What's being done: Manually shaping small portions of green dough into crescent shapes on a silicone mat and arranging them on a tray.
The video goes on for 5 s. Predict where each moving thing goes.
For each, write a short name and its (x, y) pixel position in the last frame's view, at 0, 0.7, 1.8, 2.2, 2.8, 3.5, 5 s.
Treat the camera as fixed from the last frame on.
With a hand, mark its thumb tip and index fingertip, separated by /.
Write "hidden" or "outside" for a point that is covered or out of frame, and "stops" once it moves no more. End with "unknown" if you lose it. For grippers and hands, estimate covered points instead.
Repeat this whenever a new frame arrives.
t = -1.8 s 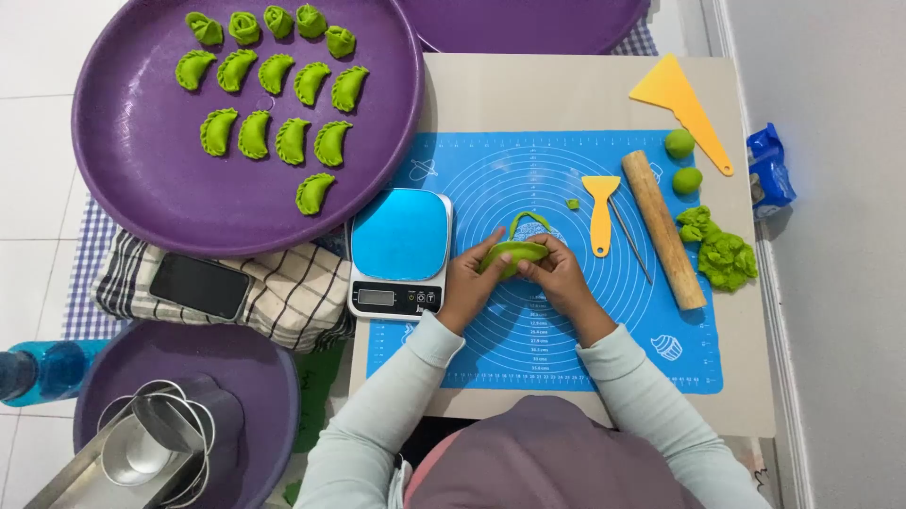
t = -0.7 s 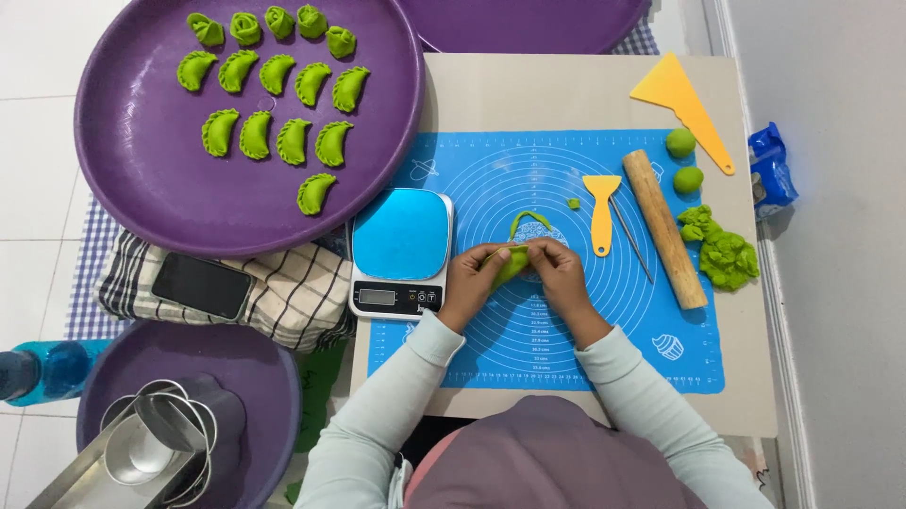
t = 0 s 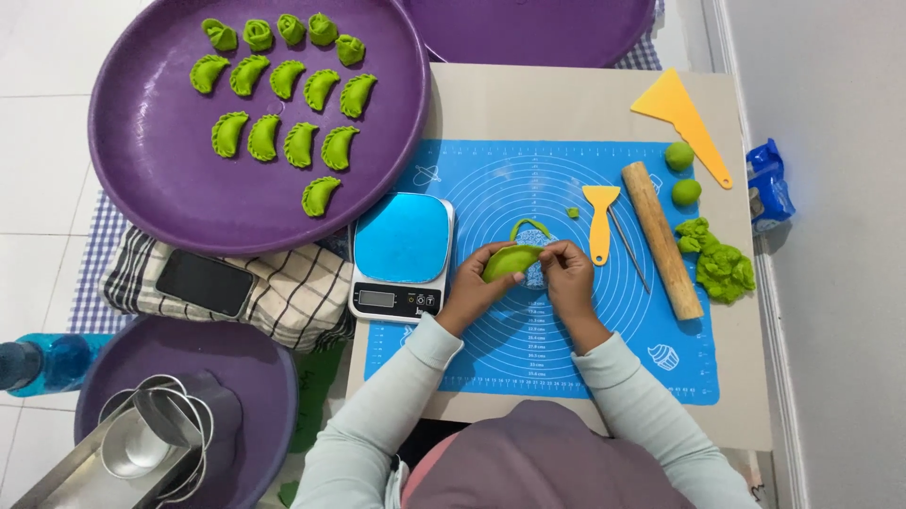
folded green dough dumpling: (511, 260) (532, 265) (518, 254) (509, 248) (523, 255) (529, 259) (541, 275)
left hand: (521, 277)/(512, 242) (546, 280)/(540, 246) (531, 269)/(511, 233) (512, 251)/(506, 234) (531, 269)/(522, 245) (537, 273)/(526, 245) (548, 285)/(547, 269)

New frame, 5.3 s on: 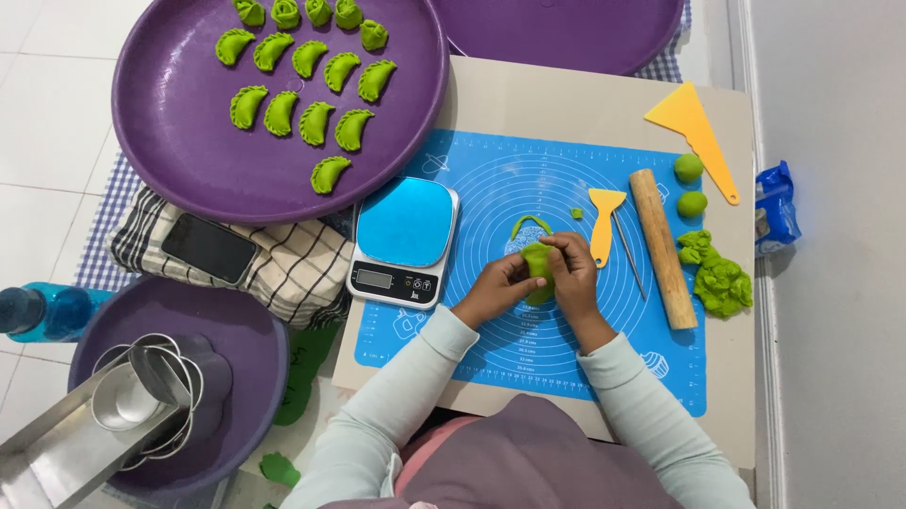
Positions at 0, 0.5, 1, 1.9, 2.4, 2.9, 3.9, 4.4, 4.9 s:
folded green dough dumpling: (539, 269) (540, 274) (544, 278) (540, 278) (525, 251) (526, 254) (524, 249) (530, 243) (522, 248)
left hand: (543, 281)/(541, 271) (547, 283)/(548, 266) (552, 296)/(552, 263) (549, 294)/(552, 266) (534, 266)/(525, 242) (531, 262)/(528, 246) (511, 249)/(519, 238) (498, 250)/(514, 254) (511, 247)/(515, 248)
right hand: (554, 243)/(542, 243) (556, 246)/(547, 252) (547, 247)/(544, 257) (540, 253)/(541, 258) (545, 247)/(544, 239) (547, 246)/(544, 238) (530, 259)/(530, 243) (538, 255)/(537, 240) (528, 262)/(530, 247)

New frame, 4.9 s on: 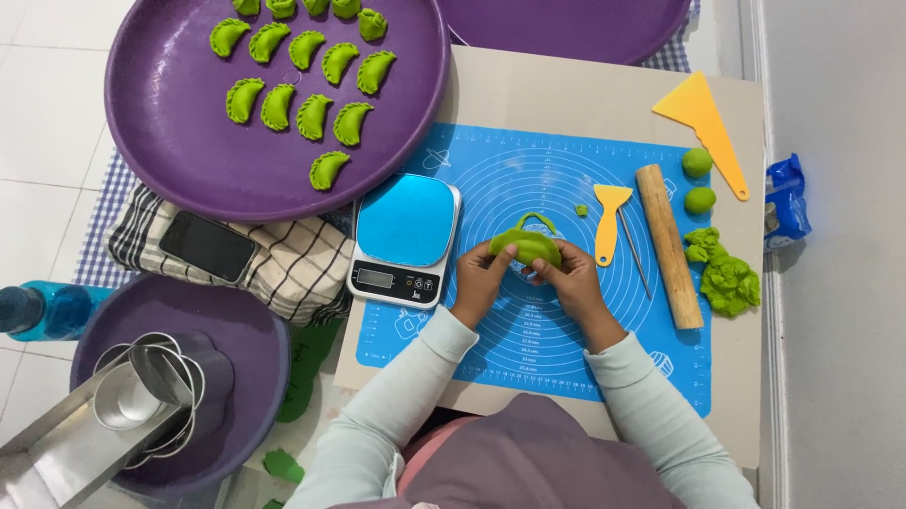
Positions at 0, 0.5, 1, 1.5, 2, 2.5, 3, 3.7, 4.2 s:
folded green dough dumpling: (525, 246) (523, 251) (522, 253) (519, 252) (521, 259) (521, 253) (523, 257) (532, 262) (538, 267)
left hand: (513, 244)/(517, 246) (516, 244)/(514, 234) (515, 248)/(511, 222) (524, 250)/(520, 234) (524, 249)/(525, 239) (534, 265)/(527, 244) (542, 272)/(531, 244) (543, 272)/(537, 252) (554, 285)/(547, 257)
right hand: (531, 260)/(533, 244) (529, 263)/(530, 247) (527, 266)/(528, 250) (527, 268)/(529, 252) (523, 270)/(524, 252) (545, 254)/(542, 248) (546, 256)/(543, 232) (550, 248)/(546, 253) (543, 248)/(541, 249)

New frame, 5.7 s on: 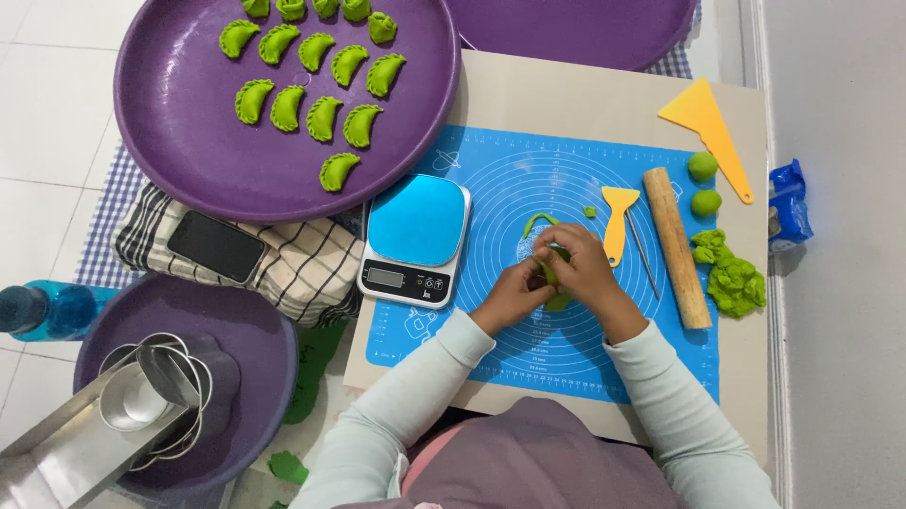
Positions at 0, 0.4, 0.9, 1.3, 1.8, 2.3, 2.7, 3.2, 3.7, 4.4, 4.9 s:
folded green dough dumpling: (553, 276) (552, 277) (554, 277) (554, 276) (551, 271) (542, 259) (533, 251) (532, 247) (532, 249) (532, 247) (526, 242)
left hand: (556, 289)/(556, 272) (554, 289)/(560, 273) (560, 284)/(559, 268) (556, 287)/(558, 270) (560, 281)/(558, 262) (555, 271)/(547, 249) (548, 265)/(541, 253) (547, 259)/(540, 248) (546, 260)/(541, 250) (542, 257)/(537, 246) (535, 251)/(531, 242)
right hand: (533, 247)/(534, 249) (528, 254)/(533, 258) (537, 252)/(540, 255) (529, 256)/(536, 256) (540, 250)/(544, 244) (547, 242)/(549, 245) (543, 242)/(543, 237) (549, 241)/(552, 236) (552, 238)/(553, 243) (558, 240)/(558, 243) (559, 240)/(558, 251)

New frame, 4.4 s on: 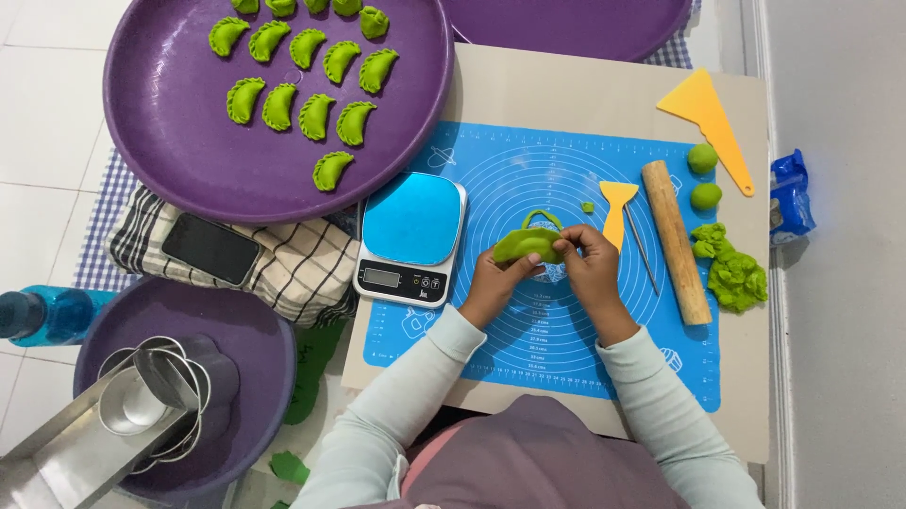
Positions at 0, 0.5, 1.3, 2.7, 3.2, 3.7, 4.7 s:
left hand: (540, 254)/(535, 243) (533, 248)/(529, 239) (527, 245)/(525, 232) (513, 238)/(525, 231) (507, 239)/(521, 226) (515, 237)/(522, 233) (527, 243)/(529, 239)
right hand: (556, 237)/(556, 240) (557, 237)/(557, 248) (549, 242)/(539, 232) (535, 260)/(538, 241) (535, 260)/(539, 240) (534, 264)/(537, 244) (530, 267)/(533, 248)

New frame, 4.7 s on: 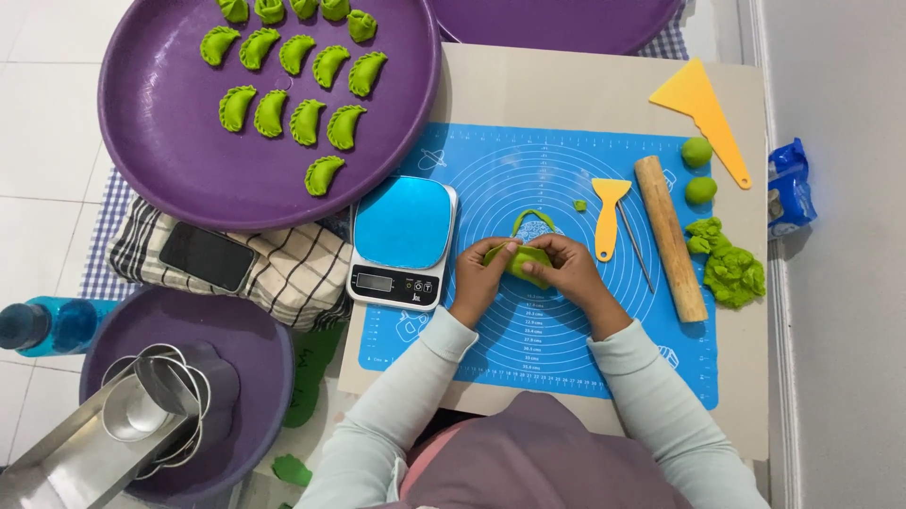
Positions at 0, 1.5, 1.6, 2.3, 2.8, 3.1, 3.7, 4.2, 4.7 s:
folded green dough dumpling: (524, 262) (521, 243) (520, 242) (524, 243) (529, 253) (532, 260) (530, 254) (521, 242) (512, 234)
left hand: (517, 242)/(519, 239) (536, 255)/(530, 244) (537, 257)/(532, 245) (538, 261)/(530, 244) (540, 266)/(536, 250) (541, 271)/(538, 254) (541, 268)/(538, 252) (534, 262)/(527, 246) (531, 253)/(523, 235)
right hand: (522, 267)/(524, 247) (529, 221)/(528, 227) (528, 222)/(528, 229) (524, 217)/(522, 211) (513, 222)/(520, 234) (506, 234)/(507, 242) (515, 230)/(524, 236) (522, 230)/(528, 228) (518, 229)/(522, 214)

